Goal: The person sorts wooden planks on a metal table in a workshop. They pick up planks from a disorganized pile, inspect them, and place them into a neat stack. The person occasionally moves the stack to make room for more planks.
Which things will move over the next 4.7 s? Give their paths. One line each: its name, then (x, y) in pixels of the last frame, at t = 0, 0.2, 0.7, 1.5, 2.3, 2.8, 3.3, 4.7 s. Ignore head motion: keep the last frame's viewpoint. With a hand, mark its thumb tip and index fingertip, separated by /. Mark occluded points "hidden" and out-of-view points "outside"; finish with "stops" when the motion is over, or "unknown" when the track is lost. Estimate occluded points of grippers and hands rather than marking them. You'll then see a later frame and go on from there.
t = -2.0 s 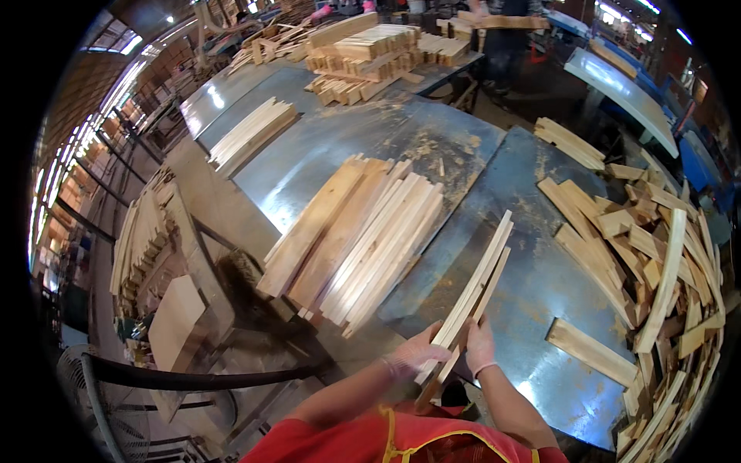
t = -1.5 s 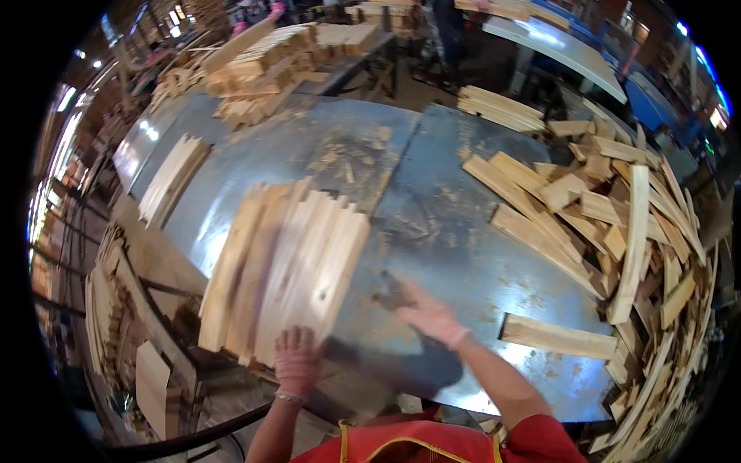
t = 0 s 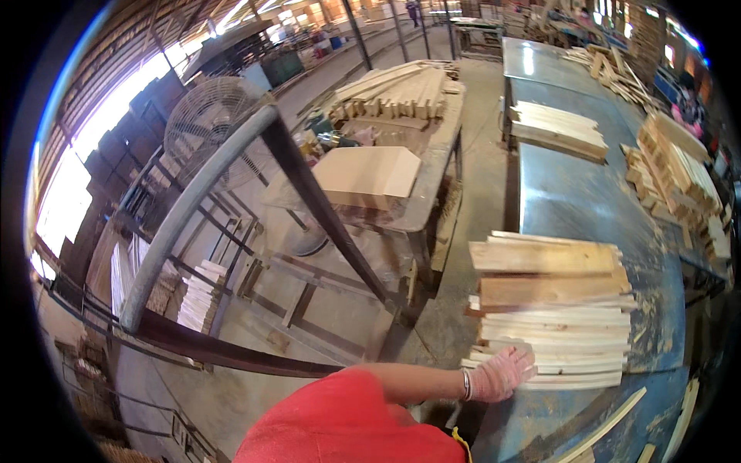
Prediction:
flat pale plank: (550, 381) (546, 389) (554, 398) (554, 398) hidden hidden hidden hidden
long tan plank: (602, 428) (602, 428) (602, 428) hidden (553, 396) hidden hidden hidden
long tan plank: hidden hidden hidden hidden hidden outside (547, 419) (542, 401)
left hand: (510, 391)/(534, 368) (506, 421)/(532, 401) unknown
right hand: (517, 397)/(530, 393) (505, 371)/(515, 366) outside unknown

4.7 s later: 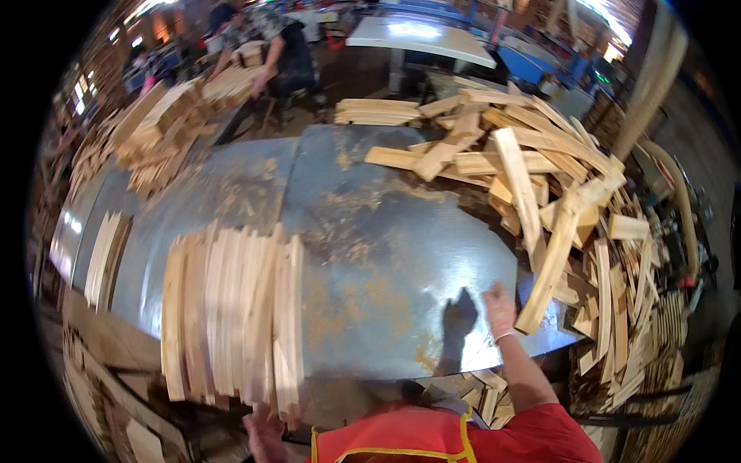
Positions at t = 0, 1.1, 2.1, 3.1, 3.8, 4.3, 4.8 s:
long tan plank: (292, 324) (290, 306) hidden hidden hidden hidden hidden
knotty yellowish plank: (550, 260) (550, 260) (559, 206) (411, 296) (333, 292) (337, 268) hidden
golden plank: hidden (588, 225) (572, 226) (425, 332) (339, 302) hidden hidden
left hand: (241, 414)/(265, 408) (278, 376)/(255, 354) (406, 327)/(411, 311) (396, 381)/(389, 376) (336, 345)/(317, 334) (363, 296)/(350, 272) (619, 219)/(603, 218)
right hand: (483, 294)/(491, 282) (291, 367)/(297, 349) (562, 228)/(571, 229) (411, 317)/(406, 289) (355, 386)/(350, 369) (609, 307)/(612, 306) (630, 241)/(618, 231)

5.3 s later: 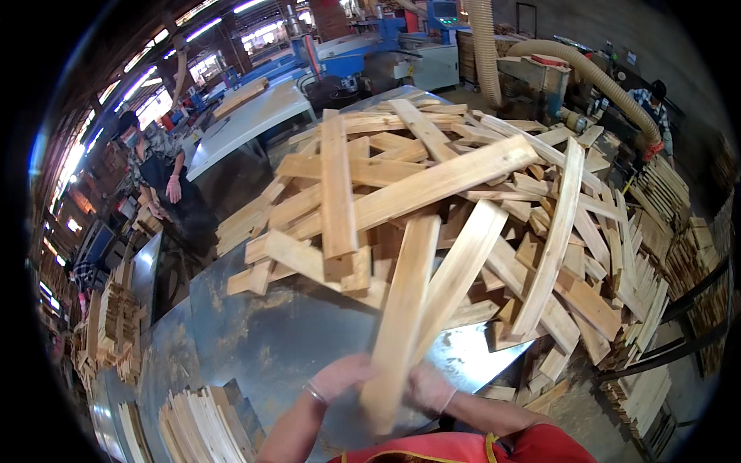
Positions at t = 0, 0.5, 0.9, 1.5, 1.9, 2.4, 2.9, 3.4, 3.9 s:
wide tan plank: (402, 318) (267, 397) (224, 405) hidden hidden hidden hidden hidden hidden
cream plank: (455, 278) (257, 398) (216, 407) hidden hidden hidden hidden hidden hidden
long knotty pine plank: hidden hidden hidden (477, 183) (470, 214) (383, 312) (295, 412) (313, 387) (231, 406)
long golden plank: hidden hidden hidden hidden hidden (409, 295) (365, 357) stops
long pale plank: hidden hidden hidden hidden hidden (406, 324) (372, 382) (361, 401) (388, 404)
left hand: (383, 374)/(386, 370) (289, 459)/(279, 447) (245, 432)/(224, 421) (490, 173)/(477, 162) (491, 206)/(475, 199) (365, 378)/(351, 358) (313, 447)/(297, 419) (317, 415)/(310, 402) (282, 442)/(262, 424)
right hand: (399, 378)/(392, 367) (348, 438)/(349, 440) (469, 275)/(464, 287) (505, 194)/(486, 187) (486, 219)/(468, 211) (374, 402)/(371, 392) (335, 439)/(343, 433) (356, 450)/(347, 442) (370, 446)/(369, 438)

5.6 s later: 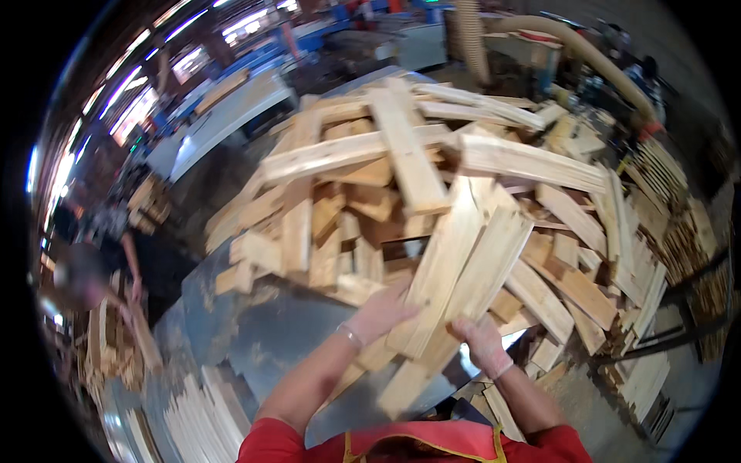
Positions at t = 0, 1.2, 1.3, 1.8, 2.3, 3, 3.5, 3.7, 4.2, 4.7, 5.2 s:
pair of broad pale planks: (463, 272) (231, 406) (242, 394) (242, 394) hidden hidden hidden hidden hidden hidden hidden
broad cream plank: (408, 148) (408, 148) (408, 148) (395, 151) (344, 338) (283, 393) (240, 408) (237, 407) (212, 417) (201, 425) hidden
straight tan plank: (299, 191) (299, 191) (299, 191) (309, 190) (287, 345) (266, 415) (241, 409) (241, 409) hidden hidden hidden
pale plank with small knots: (347, 153) (347, 153) (347, 153) (347, 153) (306, 358) (311, 391) (311, 391) (311, 391) (311, 391) (311, 391) (298, 395)
light beige plank: hidden hidden hidden hidden hidden hidden hidden hidden hidden (407, 295) (390, 309)
left hand: (424, 307)/(419, 284) (277, 414)/(255, 393) (289, 367)/(269, 335) (317, 221)/(305, 216) (311, 393)/(308, 387) (312, 455)/(301, 444) (300, 462)/(279, 454) (298, 456)/(282, 443) (251, 458)/(240, 452) (268, 433)/(247, 412) (306, 423)/(294, 397)
right hand: (461, 316)/(458, 308) (414, 243)/(405, 243) (481, 178)/(469, 186) (388, 166)/(385, 168) (350, 370)/(349, 367) (317, 415)/(319, 401) (291, 451)/(296, 439) (266, 434)/(279, 424) (222, 444)/(230, 435) (421, 318)/(453, 312) (392, 307)/(393, 298)

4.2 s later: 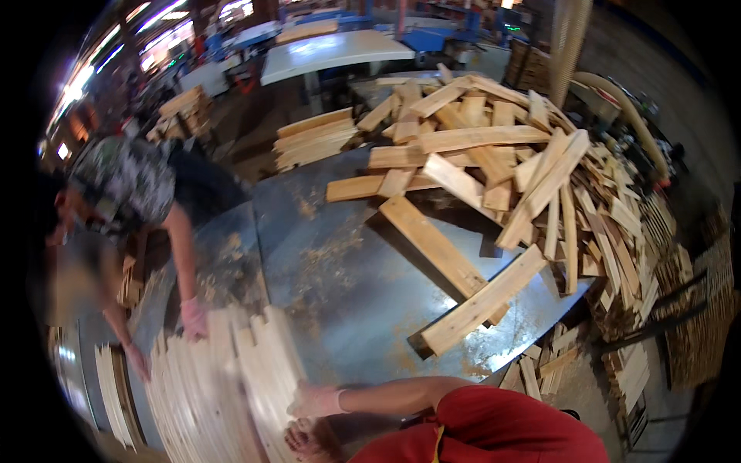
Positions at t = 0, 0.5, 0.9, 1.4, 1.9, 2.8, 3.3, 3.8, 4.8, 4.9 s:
pale plank with small knots: (484, 301) (484, 301) (473, 309) (308, 374) hidden hidden hidden hidden hidden hidden
orange-brown plank: (440, 257) (440, 257) (440, 257) (440, 257) (440, 257) (336, 357) (294, 375) hidden hidden hidden
light beige plank: hidden (540, 235) (532, 243) (342, 364) (296, 377) hidden hidden hidden hidden hidden
honey-colored plank: hidden (513, 224) (513, 224) (513, 224) (513, 224) (360, 344) (320, 369) hidden hidden hidden
beige plank with dark knots: hidden hidden hidden hidden hidden hidden (470, 121) (470, 121) (315, 337) (307, 353)
wide cream plank: hidden hidden hidden hidden hidden hidden (458, 140) (470, 136) (351, 359) (339, 378)
wide knotty plank: hidden hidden hidden hidden hidden hidden (499, 170) (519, 174) (421, 316) (414, 331)
left hand: (318, 425)/(305, 417) (393, 376)/(374, 347) (450, 353)/(441, 322) (337, 432)/(315, 422) (363, 412)/(334, 391) (355, 408)/(345, 405) (333, 391)/(320, 378) (454, 136)/(430, 122) (363, 369)/(352, 372) (353, 404)/(332, 403)
right hand: (298, 406)/(302, 392) (556, 250)/(566, 254) (538, 239)/(532, 235) (370, 417)/(363, 415) (500, 245)/(505, 246) (375, 400)/(376, 394) (448, 270)/(444, 276) (531, 174)/(514, 174) (424, 329)/(418, 313) (411, 342)/(407, 322)

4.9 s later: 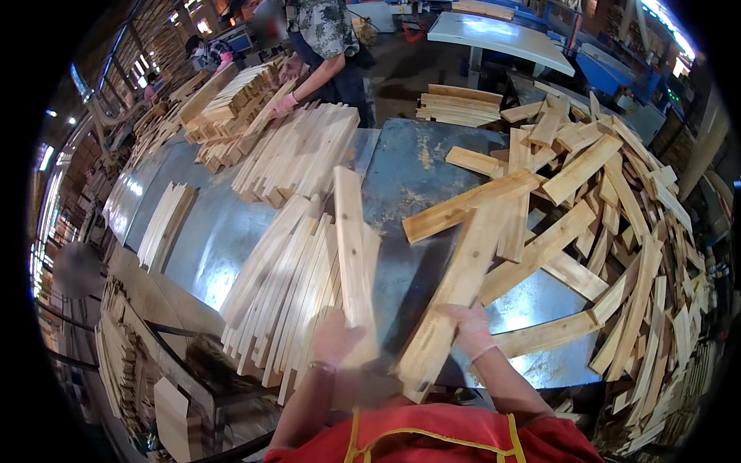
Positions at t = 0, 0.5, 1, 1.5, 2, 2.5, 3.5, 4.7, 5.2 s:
beige plank with dark knots: (353, 266) (368, 281) hidden hidden hidden hidden hidden hidden hidden
wide cream plank: (365, 301) (357, 280) hidden hidden hidden hidden hidden hidden hidden
wide knotty plank: (452, 301) (446, 297) (425, 285) (384, 286) (383, 301) hidden hidden hidden hidden
amber plank: (472, 206) (472, 206) (452, 210) (451, 243) (449, 277) (413, 290) (400, 302) hidden hidden
long knotty tan plank: (538, 252) (538, 252) (538, 252) (538, 252) (538, 252) (527, 263) hidden hidden hidden
long yellowish plank: (542, 336) (542, 336) (542, 336) (542, 336) (542, 336) (542, 336) (496, 355) (415, 325) (411, 318)
left hand: (360, 332)/(343, 321) (368, 347)/(348, 320) (409, 360)/(396, 338) (379, 358)/(369, 337) (412, 355)/(399, 324) (413, 358)/(392, 331) (474, 385)/(476, 346) (344, 410)/(342, 410) (275, 385)/(322, 376)
right hand: (443, 308)/(452, 290) (449, 262)/(453, 250) (484, 229)/(476, 197) (401, 300)/(403, 277) (505, 295)/(504, 285) (507, 281)/(516, 271) (577, 309)/(595, 295) (416, 328)/(419, 313) (411, 326)/(415, 308)

